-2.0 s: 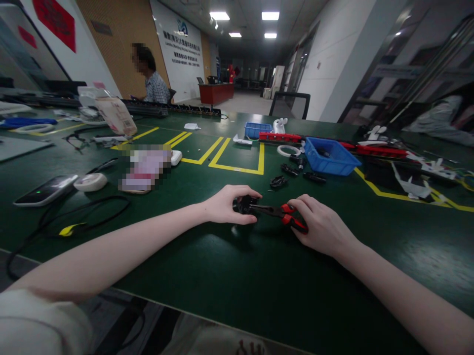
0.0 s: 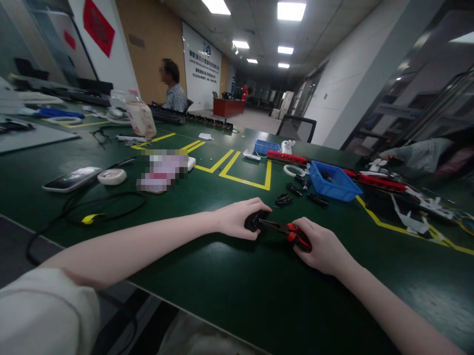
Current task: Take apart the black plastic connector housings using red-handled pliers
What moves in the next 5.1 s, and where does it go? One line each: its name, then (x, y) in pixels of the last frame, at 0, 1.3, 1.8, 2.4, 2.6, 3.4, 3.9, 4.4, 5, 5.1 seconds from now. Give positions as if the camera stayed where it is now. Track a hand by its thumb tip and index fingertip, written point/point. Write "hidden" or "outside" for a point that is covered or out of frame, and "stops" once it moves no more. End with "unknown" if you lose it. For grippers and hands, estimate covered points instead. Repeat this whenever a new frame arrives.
left hand: (257, 234)/(273, 213) (262, 234)/(270, 216) (260, 235)/(271, 218) (258, 234)/(272, 214) (258, 234)/(273, 216) (258, 224)/(268, 216) (258, 235)/(268, 220) stops
right hand: (296, 243)/(289, 230) (295, 245)/(290, 226) (294, 245)/(290, 227) (295, 245)/(291, 228) (296, 245)/(291, 228) (298, 244)/(294, 226) (303, 246)/(298, 231) (301, 243)/(298, 226) (296, 245)/(292, 227) (297, 242)/(293, 224)

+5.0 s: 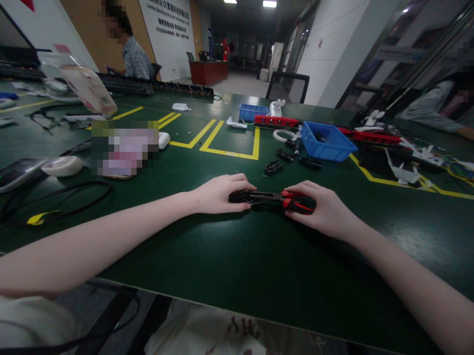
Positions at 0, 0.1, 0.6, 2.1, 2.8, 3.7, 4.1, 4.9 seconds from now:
red-handled needle-nose pliers: (287, 199) (287, 198) (311, 174) (291, 177) (295, 178) (291, 176) (275, 176) (267, 173)
black plastic connector housing: (245, 197) (246, 197) (242, 179) (226, 172) (233, 183) (236, 185) stops
left hand: (249, 207)/(258, 192) (250, 208)/(257, 194) (246, 183)/(252, 173) (230, 177)/(238, 166) (236, 190)/(244, 179) (232, 191)/(233, 181) (232, 192)/(233, 182) (230, 194)/(231, 184)
right hand: (288, 212)/(284, 196) (289, 210)/(284, 192) (299, 190)/(306, 172) (292, 184)/(291, 175) (296, 185)/(294, 174) (293, 185)/(289, 174) (275, 186)/(273, 173) (266, 180)/(271, 171)

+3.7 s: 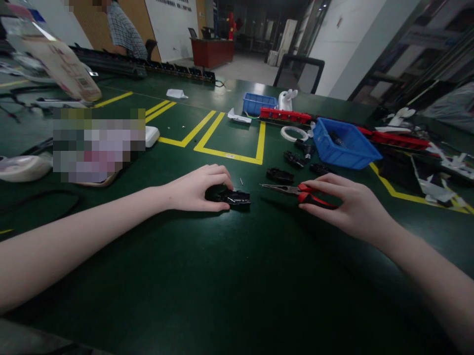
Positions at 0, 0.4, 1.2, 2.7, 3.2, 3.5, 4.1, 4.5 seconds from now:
red-handled needle-nose pliers: (301, 192) (282, 192) (272, 185) (327, 207) (324, 208) (323, 210) (318, 210) (317, 206)
black plastic connector housing: (233, 198) (233, 199) (232, 201) (249, 192) (251, 191) stops
black plastic connector housing: (280, 176) (280, 176) (280, 176) (280, 176) (280, 177) (283, 181) (263, 159) (238, 168)
left hand: (228, 207)/(231, 193) (228, 209)/(231, 194) (226, 211)/(227, 197) (249, 198)/(250, 186) (280, 182)/(283, 167) (279, 186)/(283, 174) (259, 165)/(260, 154) (235, 173)/(236, 161)
right hand: (303, 205)/(299, 188) (282, 206)/(279, 187) (271, 195)/(276, 182) (332, 218)/(329, 193) (330, 219)/(327, 195) (329, 219)/(326, 196) (323, 222)/(319, 199) (324, 217)/(315, 195)

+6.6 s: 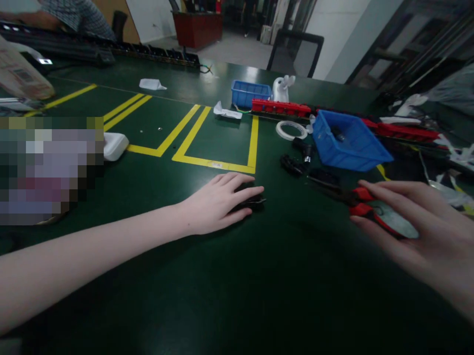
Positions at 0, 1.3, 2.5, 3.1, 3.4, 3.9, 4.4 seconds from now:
red-handled needle-nose pliers: (358, 201) (318, 260) (326, 265) (287, 270) (287, 271) (295, 270) (295, 272)
black plastic connector housing: (250, 201) (252, 171) stops
black plastic connector housing: (244, 188) (233, 163) stops
black plastic connector housing: (324, 178) (328, 195) (243, 265) (229, 260) stops
left hand: (251, 212)/(265, 191) (328, 203)/(329, 196) (235, 280)/(233, 262) (226, 277)/(235, 264) (227, 275)/(236, 266) (228, 278)/(237, 269) (229, 278)/(239, 268)
right hand: (358, 216)/(354, 184) (327, 283)/(322, 236) (324, 284)/(306, 247) (288, 289)/(289, 255) (289, 292)/(289, 258) (295, 294)/(297, 258) (297, 293)/(300, 260)

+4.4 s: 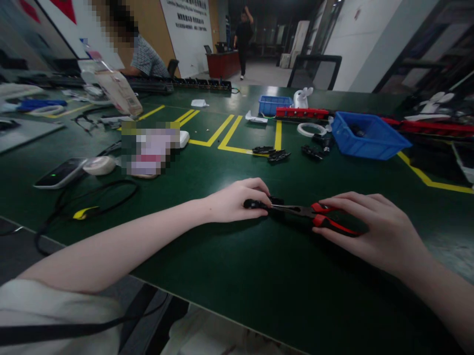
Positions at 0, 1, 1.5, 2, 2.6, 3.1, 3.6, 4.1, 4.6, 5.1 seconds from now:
red-handled needle-nose pliers: (315, 214) (317, 215) (329, 202) (343, 187) (313, 191) (307, 202) (306, 202) (300, 201) (310, 195) (309, 195)
black plastic connector housing: (265, 204) (267, 205) (276, 198) (274, 194) (273, 203) (271, 206) (271, 204) (271, 201) (280, 196) (280, 195)
left hand: (265, 214)/(271, 211) (266, 220)/(271, 211) (273, 203)/(277, 199) (282, 205)/(284, 193) (287, 216)/(279, 202) (285, 220)/(277, 203) (284, 218)/(278, 201) (284, 219)/(281, 200) (292, 212)/(288, 199) (290, 210)/(288, 192)

